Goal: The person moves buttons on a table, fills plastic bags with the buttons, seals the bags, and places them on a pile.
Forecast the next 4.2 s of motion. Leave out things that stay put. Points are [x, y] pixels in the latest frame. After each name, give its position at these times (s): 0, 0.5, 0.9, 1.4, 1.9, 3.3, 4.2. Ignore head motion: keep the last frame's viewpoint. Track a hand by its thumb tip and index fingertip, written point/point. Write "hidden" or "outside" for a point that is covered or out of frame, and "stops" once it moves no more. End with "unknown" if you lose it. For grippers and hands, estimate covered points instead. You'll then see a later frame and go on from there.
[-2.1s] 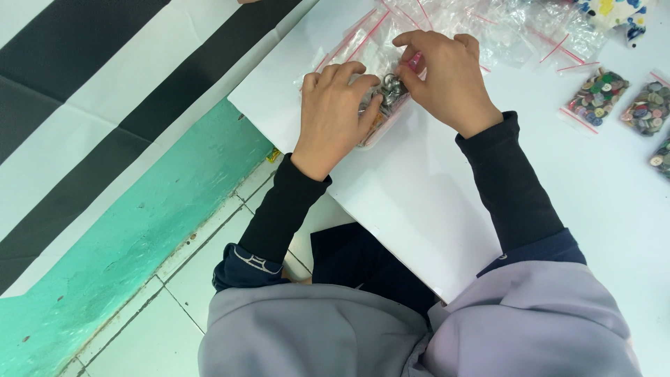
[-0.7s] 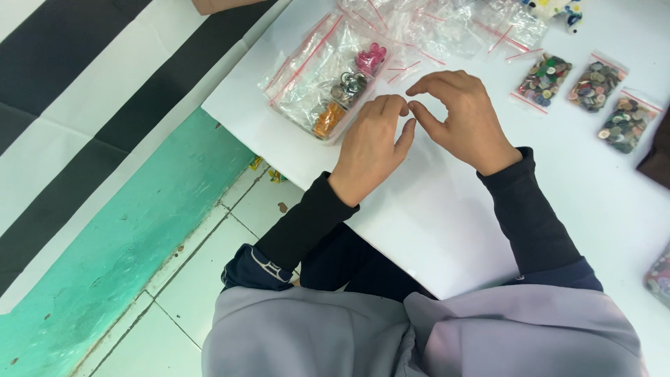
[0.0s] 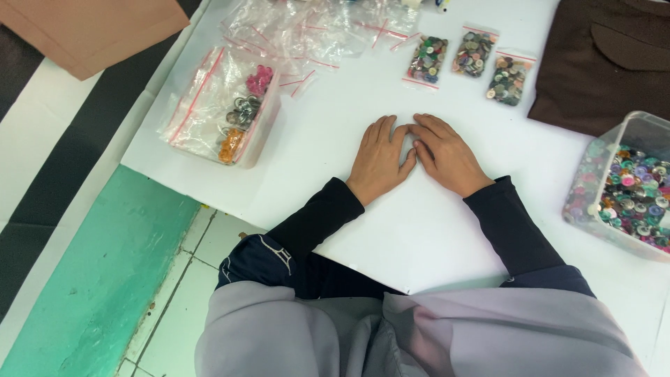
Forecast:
left hand: [413, 150]/[407, 128] [523, 161]/[535, 131] [641, 187]/outside [600, 194]/[631, 159] [645, 165]/[634, 168] [635, 192]/outside outside
right hand: [415, 141]/[409, 127] [543, 151]/[547, 125] outside [616, 202]/[645, 163] [651, 186]/[654, 172] [669, 183]/outside outside

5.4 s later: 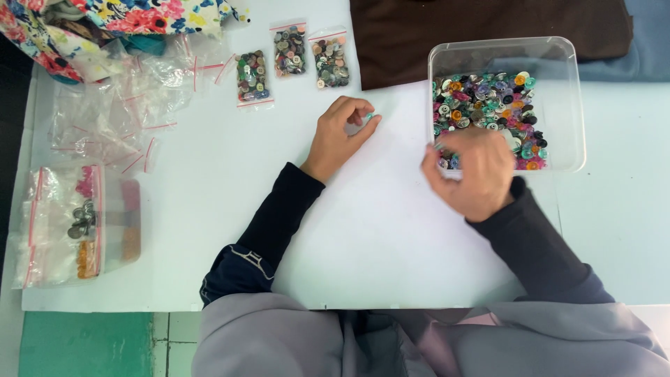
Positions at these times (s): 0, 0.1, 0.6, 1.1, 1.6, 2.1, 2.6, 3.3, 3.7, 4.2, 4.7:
translucent teal button: [370, 116] [355, 130] [340, 135] stops
translucent teal button: [431, 148] [383, 176] [362, 129] stops
left hand: [378, 118]/[371, 111] [361, 132]/[358, 125] [348, 138]/[340, 131] [342, 140]/[341, 130] [339, 138]/[338, 129] [348, 128]/[344, 106] [431, 132]/[449, 116] [436, 131]/[442, 127] [433, 116]/[440, 132] [450, 100]/[438, 106] [440, 93]/[458, 65]
right hand: [433, 141]/[439, 127] [384, 177]/[383, 170] [358, 131]/[364, 124] [359, 135]/[367, 126] [358, 135]/[366, 126] [355, 154]/[350, 144] [452, 152]/[454, 120] [450, 123]/[451, 104] [476, 115]/[460, 105] [473, 103]/[455, 93] [462, 89]/[469, 99]

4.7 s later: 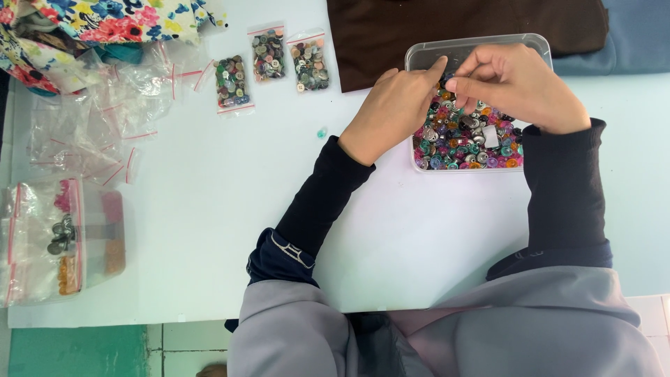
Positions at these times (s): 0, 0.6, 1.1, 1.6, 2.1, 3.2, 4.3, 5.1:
translucent teal button: hidden hidden hidden hidden [402, 93] [276, 138] [273, 141] hidden
left hand: [427, 89]/[444, 60] [415, 100]/[428, 89] [442, 129]/[446, 129] [450, 105]/[469, 100] [352, 95]/[351, 73] [282, 142]/[275, 135] [273, 147]/[271, 137] [279, 146]/[276, 127]
right hand: [448, 85]/[455, 94] [442, 77]/[441, 82] [475, 103]/[457, 105] [480, 86]/[471, 94] [405, 93]/[400, 96] [297, 139]/[293, 132] [322, 137]/[317, 124] [329, 161]/[322, 150]

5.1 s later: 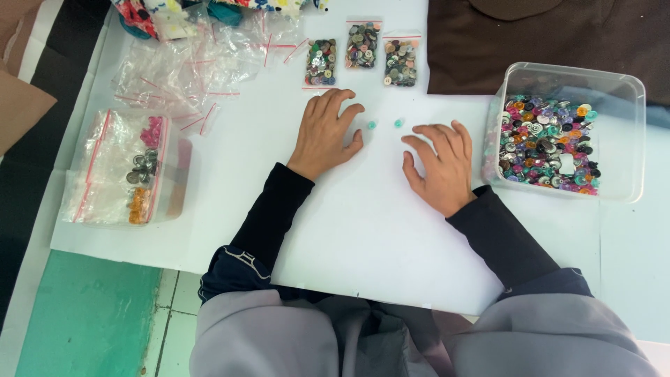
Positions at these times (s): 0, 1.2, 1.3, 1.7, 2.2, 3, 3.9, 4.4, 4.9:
translucent teal button: hidden hidden hidden hidden hidden hidden [545, 118] [443, 122] [397, 138]
translucent teal button: hidden hidden hidden hidden hidden hidden hidden [509, 128] [424, 145]
left hand: [357, 129]/[361, 110] [503, 134]/[520, 131] [518, 124]/[523, 119] [534, 116]/[565, 72] [503, 144]/[506, 150] [552, 139]/[554, 116] [546, 125]/[554, 115] [454, 124]/[457, 114] [398, 143]/[401, 131]
right hand: [406, 150]/[404, 138] [538, 144]/[544, 144] [536, 133]/[542, 118] [560, 123]/[567, 89] [517, 171]/[532, 144] [570, 128]/[568, 108] [538, 140]/[544, 140] [518, 128]/[508, 117] [430, 147]/[427, 144]

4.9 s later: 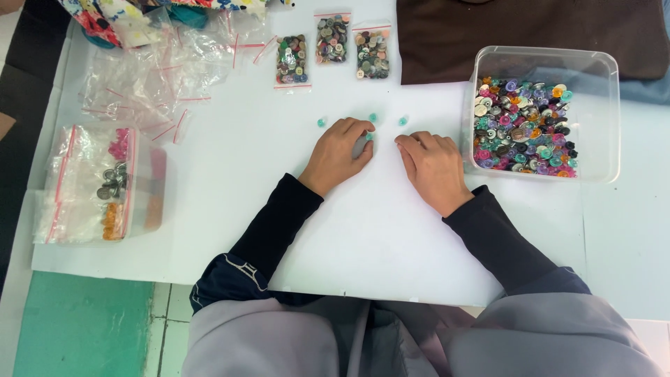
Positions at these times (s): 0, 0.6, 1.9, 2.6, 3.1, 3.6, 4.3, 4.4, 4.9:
translucent teal button: [370, 136] [369, 130] [385, 127] stops
translucent teal button: [398, 141] [397, 130] [403, 127] stops
translucent teal button: hidden hidden hidden hidden hidden hidden hidden [522, 86] [385, 121]
translucent teal button: hidden hidden hidden hidden hidden hidden hidden [531, 86] [394, 158]
left hand: [370, 142]/[372, 130] [370, 136]/[368, 128] [480, 120]/[488, 127] [492, 118]/[504, 113] [498, 114]/[503, 101] [506, 122]/[493, 115] [521, 98]/[517, 94] [527, 91]/[519, 89] [390, 127]/[386, 113]
right hand: [402, 144]/[398, 141] [398, 130]/[400, 125] [515, 137]/[519, 142] [510, 135]/[511, 134] [494, 143]/[497, 141] [491, 146]/[492, 139] [521, 111]/[518, 93] [530, 95]/[536, 81] [395, 161]/[392, 151]

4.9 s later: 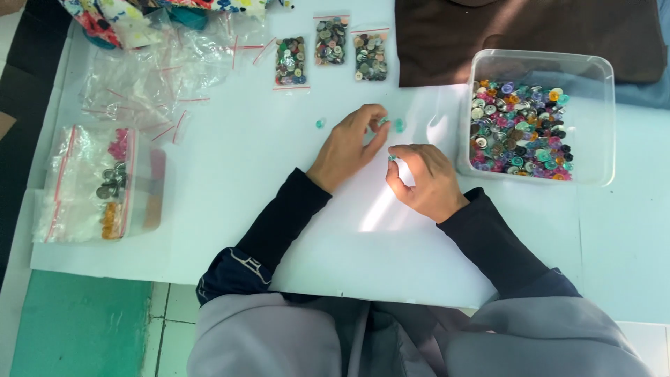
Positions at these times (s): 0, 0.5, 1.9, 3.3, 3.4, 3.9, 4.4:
translucent teal button: [383, 121] [316, 131] hidden [326, 130] stops
translucent teal button: [393, 158] [352, 139] [315, 130] [354, 126] stops
left hand: [388, 127]/[384, 113] [319, 136]/[317, 128] [316, 135]/[319, 119] [492, 143]/[495, 154] [492, 145]/[495, 155] [494, 122]/[496, 135] [505, 114]/[522, 120]
right hand: [393, 161]/[390, 151] [351, 139]/[351, 135] [352, 129]/[345, 112] [502, 165]/[498, 149] [503, 163]/[502, 146] [518, 122]/[515, 126] [543, 115]/[524, 103]

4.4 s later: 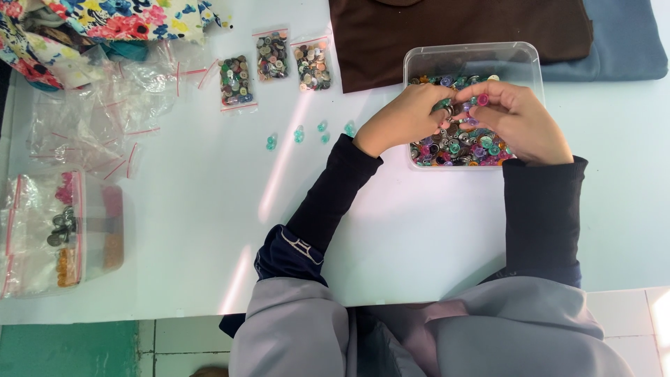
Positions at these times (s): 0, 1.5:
left hand: [439, 111]/[457, 114] [409, 123]/[413, 98]
right hand: [471, 109]/[453, 99] [398, 133]/[402, 121]

